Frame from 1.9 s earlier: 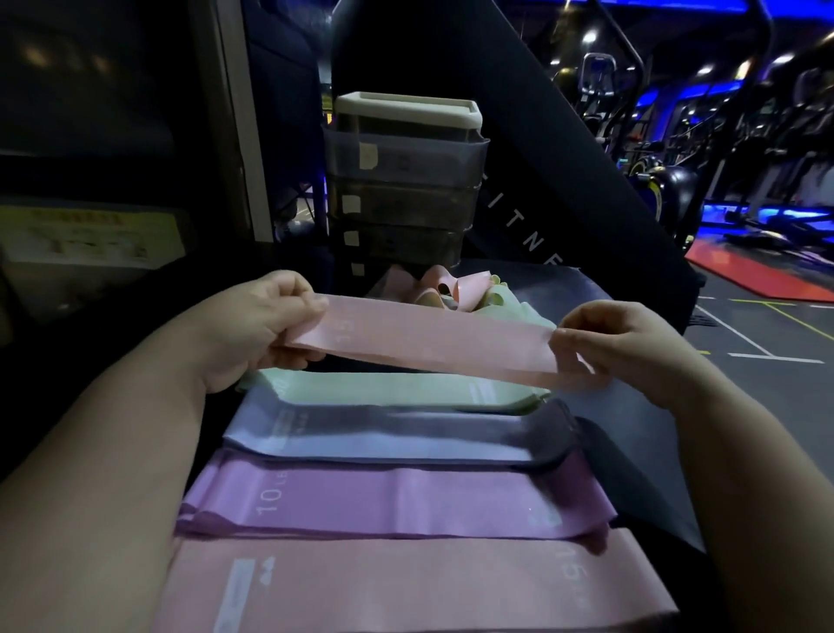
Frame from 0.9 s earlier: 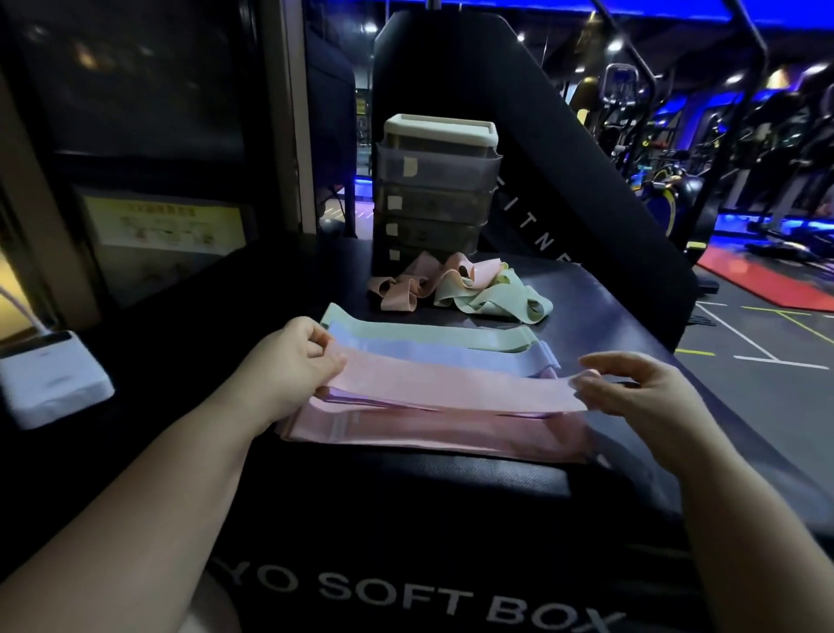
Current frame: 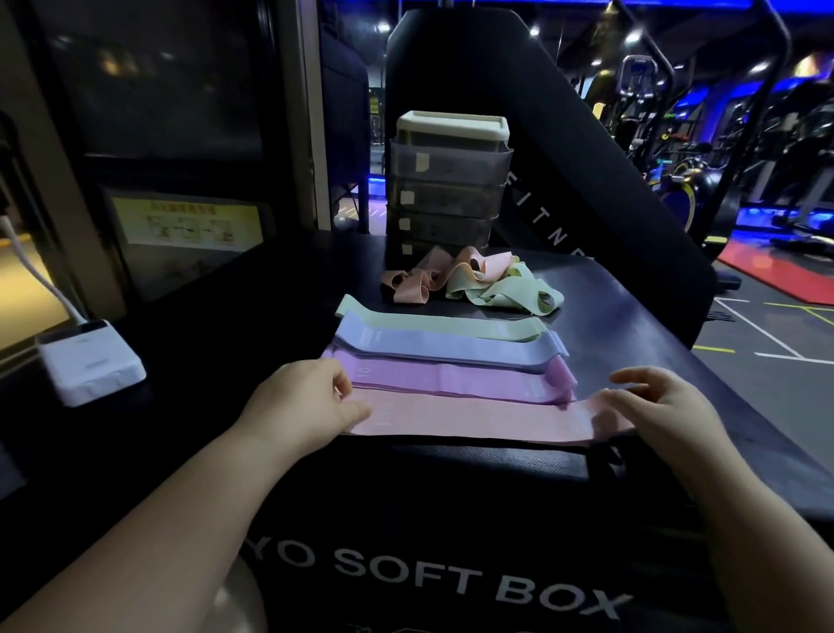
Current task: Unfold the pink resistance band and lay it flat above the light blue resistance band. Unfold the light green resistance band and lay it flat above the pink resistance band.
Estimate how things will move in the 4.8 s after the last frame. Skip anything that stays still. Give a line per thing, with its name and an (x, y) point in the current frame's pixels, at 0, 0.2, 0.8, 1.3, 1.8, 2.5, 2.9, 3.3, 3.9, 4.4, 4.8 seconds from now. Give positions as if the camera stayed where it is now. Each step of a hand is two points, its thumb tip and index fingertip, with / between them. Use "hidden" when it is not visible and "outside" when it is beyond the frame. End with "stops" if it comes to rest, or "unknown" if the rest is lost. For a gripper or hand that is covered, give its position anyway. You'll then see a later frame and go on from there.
pink resistance band: (476, 419) (474, 419) (453, 414) (451, 412) (456, 412) (477, 424) stops
light green resistance band: (524, 292) (524, 292) (524, 292) (524, 292) (524, 292) (524, 292) (524, 292) (527, 295) (535, 292) (552, 262) (544, 270)
left hand: (369, 401)/(347, 390) (361, 396)/(348, 381) (336, 379)/(328, 366) (361, 436)/(345, 398) (366, 413)/(349, 395) (455, 325)/(444, 327) (483, 301)/(470, 301) (510, 289)/(499, 272) (528, 285)/(520, 276) (561, 235)/(553, 242) (585, 209)/(577, 204)
right hand: (601, 393)/(605, 379) (609, 398)/(603, 385) (577, 406)/(583, 399) (569, 407)/(579, 408) (568, 407)/(577, 395) (534, 339)/(541, 336) (547, 305)/(553, 314) (538, 305)/(558, 293) (560, 295)/(564, 281) (589, 266)/(587, 270) (549, 293)/(562, 260)

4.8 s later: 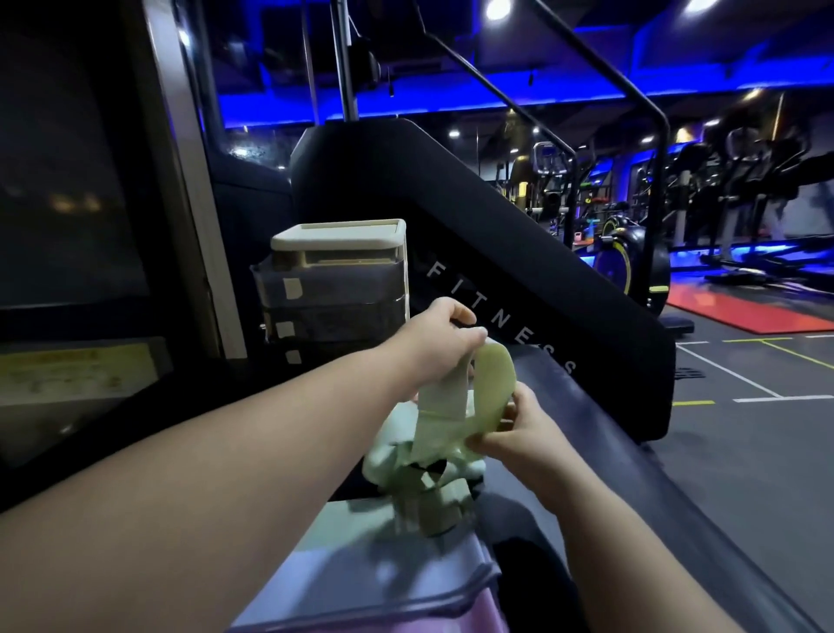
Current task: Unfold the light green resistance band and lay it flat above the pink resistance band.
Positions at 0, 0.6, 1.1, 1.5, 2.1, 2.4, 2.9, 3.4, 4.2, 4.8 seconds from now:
light green resistance band: (467, 398) (447, 416) (438, 418) (395, 434) (330, 442) (297, 451) (299, 459) (291, 466) (287, 451) (284, 444)
left hand: (488, 329)/(478, 322) (433, 449)/(444, 398) (343, 405)/(353, 385) (297, 439)/(308, 406) (234, 442)/(226, 419) (153, 473)/(198, 432) (195, 470)/(227, 449) (202, 477)/(215, 476) (191, 516)/(222, 442) (201, 457)/(188, 439)
right hand: (469, 443)/(479, 392) (518, 416)/(497, 400) (528, 381)/(529, 386) (493, 398)/(497, 399) (449, 452)/(448, 391) (440, 462)/(441, 412) (437, 442)/(446, 419) (436, 435)/(446, 414) (433, 435)/(439, 413) (427, 435)/(429, 415)

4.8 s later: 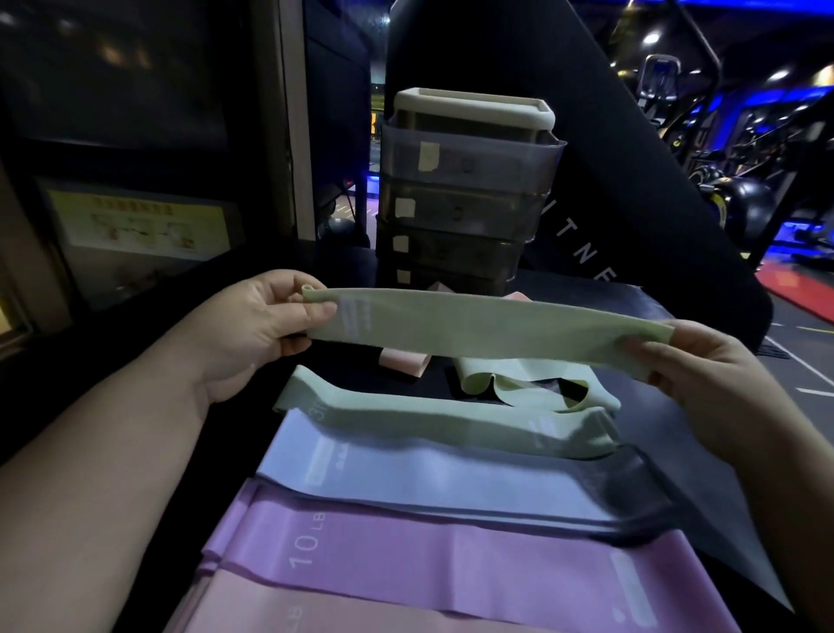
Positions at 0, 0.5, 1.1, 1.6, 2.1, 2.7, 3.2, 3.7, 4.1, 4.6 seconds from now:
light green resistance band: (482, 326) (460, 397) (452, 415) (457, 422) (473, 425) stops
light green resistance band: (532, 382) (532, 382) (532, 382) (532, 382) (532, 382) (532, 382) (559, 363) (567, 321) (551, 319) (514, 376)
left hand: (347, 325)/(332, 302) (339, 360)/(328, 332) (336, 367)/(321, 353) (323, 405)/(320, 377) (346, 388)/(341, 354) (448, 401)/(441, 377) (510, 378)/(496, 348) (489, 257)/(501, 267) (447, 257)/(473, 267) (436, 331)/(438, 302)
right hand: (659, 352)/(614, 331) (588, 383)/(594, 379) (585, 408)/(588, 401) (588, 426)/(589, 417) (579, 390)/(590, 377) (576, 381)/(591, 399) (608, 361)/(615, 379) (672, 306)/(674, 320) (653, 306)/(666, 307) (614, 351)/(606, 350)

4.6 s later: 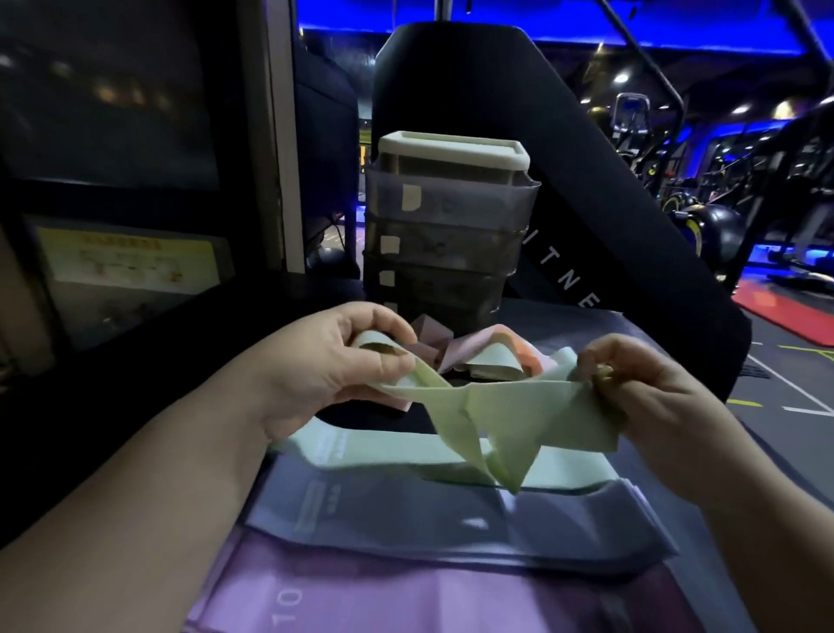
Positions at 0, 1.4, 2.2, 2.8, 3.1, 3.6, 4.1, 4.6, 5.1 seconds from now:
light green resistance band: (495, 411) (482, 423) (494, 425) (490, 386) (492, 397) (499, 380) (458, 379) (437, 443) (435, 462)
left hand: (417, 369)/(419, 341) (410, 363)/(371, 343) (416, 363)/(411, 354) (420, 377)/(419, 348) (427, 361)/(422, 336) (422, 358)/(413, 335) (338, 372)/(345, 354) (320, 411)/(324, 390) (318, 430)/(320, 408)
right hand: (592, 383)/(581, 385) (577, 395)/(551, 391) (605, 412)/(545, 374) (569, 376)/(572, 360) (576, 364)/(580, 356) (628, 384)/(606, 319) (616, 379)/(593, 367) (586, 421)/(567, 408) (590, 460)/(563, 443)

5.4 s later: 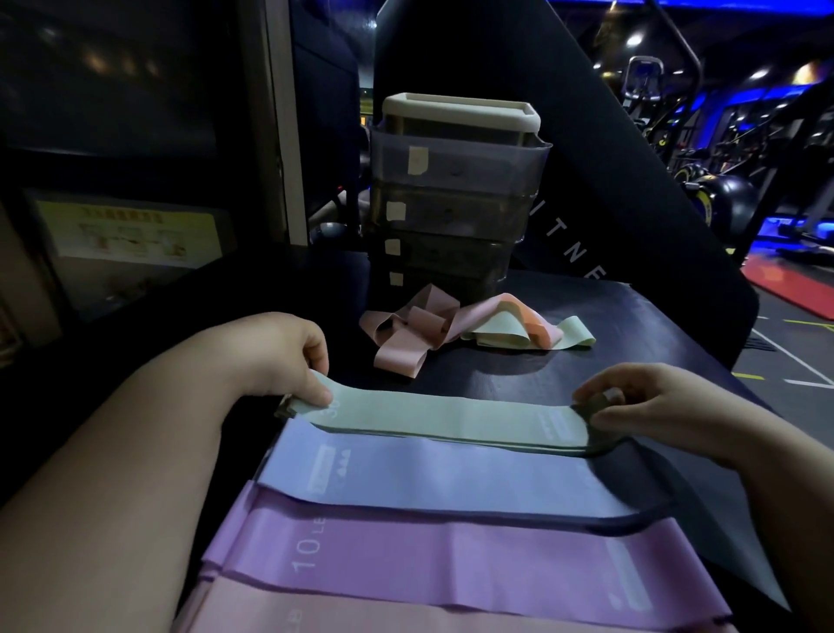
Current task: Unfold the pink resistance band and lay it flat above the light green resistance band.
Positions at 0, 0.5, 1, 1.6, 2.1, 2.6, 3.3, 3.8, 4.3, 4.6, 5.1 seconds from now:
pink resistance band: (410, 329) (410, 329) (414, 328) (454, 336) (505, 375) (512, 371) (522, 352) (529, 345) (520, 359) (515, 353) (502, 362)
left hand: (332, 402)/(325, 379) (400, 369)/(401, 350) (401, 376)/(408, 356) (478, 381)/(480, 323) (477, 398)/(508, 344) (393, 358)/(408, 343) (414, 338)/(431, 348) (404, 313)/(425, 325) (430, 319)/(424, 323) (394, 353)/(397, 349) (362, 358)/(380, 361)
right hand: (594, 423)/(572, 407) (546, 406)/(544, 396) (545, 413)/(542, 402) (527, 417)/(511, 343) (542, 409)/(516, 392) (574, 352)/(562, 340) (603, 323)/(612, 332) (637, 328)/(611, 331) (635, 314)/(643, 335) (647, 297)/(639, 329) (637, 348)/(616, 321)

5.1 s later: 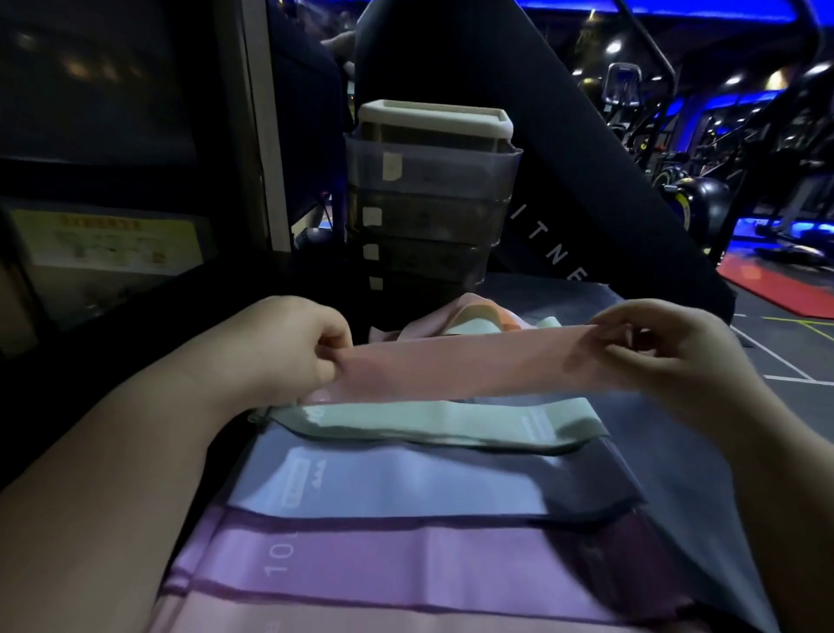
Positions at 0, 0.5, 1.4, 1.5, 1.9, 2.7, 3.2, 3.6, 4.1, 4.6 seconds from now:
pink resistance band: (469, 364) (469, 350) (461, 348) (460, 350) (460, 345) (477, 349) (478, 335) (451, 400) (475, 561) outside
left hand: (335, 363)/(352, 366) (345, 338)/(341, 324) (325, 329)/(326, 318) (331, 334)/(336, 319) (338, 331)/(335, 326) (356, 337)/(347, 326) (332, 314)/(331, 304) (285, 367)/(275, 384) (239, 540)/(216, 436) outside/(213, 514)
right hand: (599, 348)/(579, 322) (591, 356)/(598, 324) (595, 349)/(598, 359) (600, 347)/(601, 355) (608, 338)/(598, 340) (592, 342)/(604, 330) (613, 330)/(607, 331) (680, 388)/(616, 354) outside/(682, 436) outside

